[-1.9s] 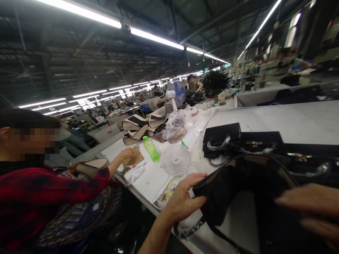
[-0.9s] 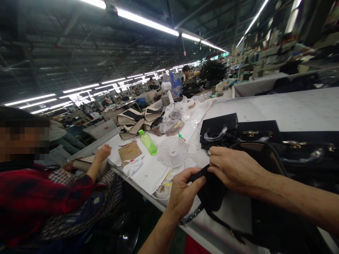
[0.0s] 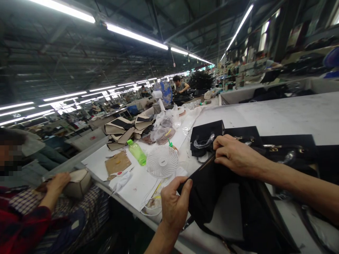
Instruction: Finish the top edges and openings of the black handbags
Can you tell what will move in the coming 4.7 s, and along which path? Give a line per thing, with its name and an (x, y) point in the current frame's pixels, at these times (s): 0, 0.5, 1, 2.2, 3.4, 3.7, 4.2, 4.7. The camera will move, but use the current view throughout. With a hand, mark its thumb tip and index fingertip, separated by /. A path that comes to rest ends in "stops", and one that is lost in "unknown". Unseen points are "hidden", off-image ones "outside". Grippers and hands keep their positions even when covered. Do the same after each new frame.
black handbag with open top: (236, 201) (234, 200) (232, 191) (239, 191) (238, 192) (240, 191) (240, 185) (238, 187)
left hand: (189, 181)/(191, 184) (190, 179)/(192, 183) (205, 168)/(200, 177) (218, 159)/(216, 165) (224, 157)/(225, 160) (215, 149)/(213, 155) (221, 159)/(235, 148) (235, 155)/(233, 156)
right hand: (215, 159)/(221, 165) (213, 157)/(218, 162) (224, 157)/(227, 161) (231, 156)/(231, 159) (232, 150)/(235, 154) (239, 147)/(240, 148) (264, 173)/(259, 166) (261, 169)/(259, 168)

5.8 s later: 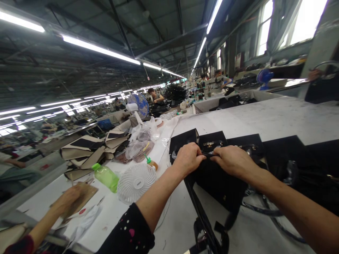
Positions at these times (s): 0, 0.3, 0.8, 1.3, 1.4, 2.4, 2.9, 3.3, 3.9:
black handbag with open top: (215, 192) (213, 190) (213, 189) (204, 189) (204, 189) (206, 188) stops
left hand: (205, 157)/(201, 157) (196, 155)/(196, 157) (196, 152)/(195, 155) (189, 167)/(187, 153) (190, 166)/(187, 153) (186, 154)/(185, 158) (189, 155)/(186, 157) (185, 165)/(184, 159) (187, 160)/(187, 158)
right hand: (214, 157)/(217, 161) (214, 155)/(215, 159) (212, 155)/(216, 161) (199, 153)/(203, 154) (199, 153)/(203, 154) (197, 153)/(201, 153) (192, 153)/(196, 152) (195, 156)/(200, 156) (191, 154)/(195, 154)

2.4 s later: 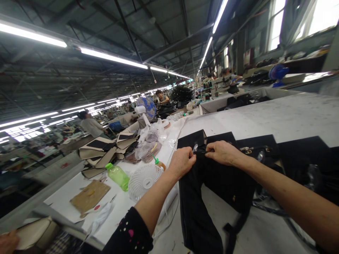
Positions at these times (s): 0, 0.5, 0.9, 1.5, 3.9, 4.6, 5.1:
black handbag with open top: (215, 190) (215, 190) (215, 192) (217, 191) (205, 205) (205, 224) (203, 241)
left hand: (194, 156)/(193, 159) (196, 157)/(193, 159) (192, 166)/(191, 160) (194, 161)/(194, 159) (162, 225)/(170, 222) (169, 217)/(172, 193) (173, 212)/(177, 200)

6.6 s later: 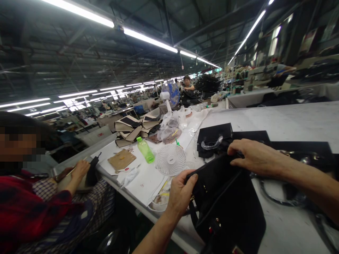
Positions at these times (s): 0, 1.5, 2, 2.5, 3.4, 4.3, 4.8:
black handbag with open top: (228, 208) (229, 202) (228, 200) (228, 201) (239, 208) (242, 205) (240, 210)
left hand: (196, 175)/(198, 173) (204, 171)/(202, 173) (204, 170)/(201, 172) (205, 171)/(204, 174) (210, 182)/(210, 188) (210, 176)/(210, 176) (211, 177)/(210, 176)
right hand: (234, 160)/(230, 157) (239, 157)/(243, 160) (239, 157)/(239, 158) (246, 146)/(249, 154) (259, 165)/(254, 164) (267, 164)/(265, 168) (238, 165)/(239, 162)

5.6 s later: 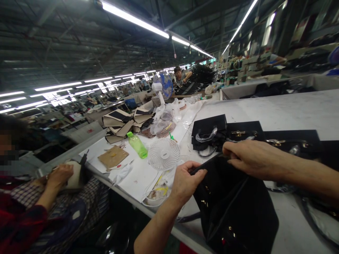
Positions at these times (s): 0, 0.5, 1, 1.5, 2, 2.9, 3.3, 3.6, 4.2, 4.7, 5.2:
black handbag with open top: (235, 208) (237, 211) (240, 209) (243, 208) (244, 209) (243, 205) (242, 199) (235, 196) (233, 199) (235, 198) (230, 192)
left hand: (206, 171)/(205, 171) (209, 173)/(210, 170) (214, 172)/(213, 168) (219, 168)/(214, 170) (217, 169)/(211, 169) (218, 170)/(210, 169) (232, 159)/(229, 162) (221, 160)/(224, 155) (225, 163)/(231, 152) (230, 157)/(231, 151) (206, 147)/(207, 149)
right hand: (234, 159)/(231, 159) (230, 158)/(233, 163) (230, 155)/(235, 161) (233, 155)/(238, 160) (234, 155)/(239, 160) (240, 150)/(237, 151) (240, 151)/(232, 152) (240, 148)/(231, 148) (239, 143)/(232, 140) (237, 143)/(230, 142) (255, 181)/(254, 152)

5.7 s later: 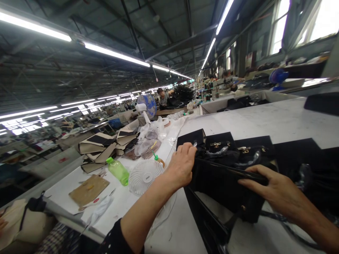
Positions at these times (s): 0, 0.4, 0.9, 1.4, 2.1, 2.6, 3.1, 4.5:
black handbag with open top: (221, 198) (220, 199) (220, 199) (219, 200) (218, 196) (217, 196) (217, 197) (214, 192)
left hand: (187, 170)/(196, 153) (209, 167)/(216, 159) (209, 162)/(214, 161) (211, 165)/(211, 165) (208, 162)/(205, 163) (206, 161)/(204, 163) (207, 160)/(205, 161) (192, 158)/(193, 157)
right hand: (241, 178)/(245, 175) (238, 172)/(241, 171) (237, 171)/(241, 172) (237, 171)/(241, 171) (236, 164)/(237, 166) (234, 162)/(235, 166) (223, 159)/(226, 163) (216, 155)/(216, 158)

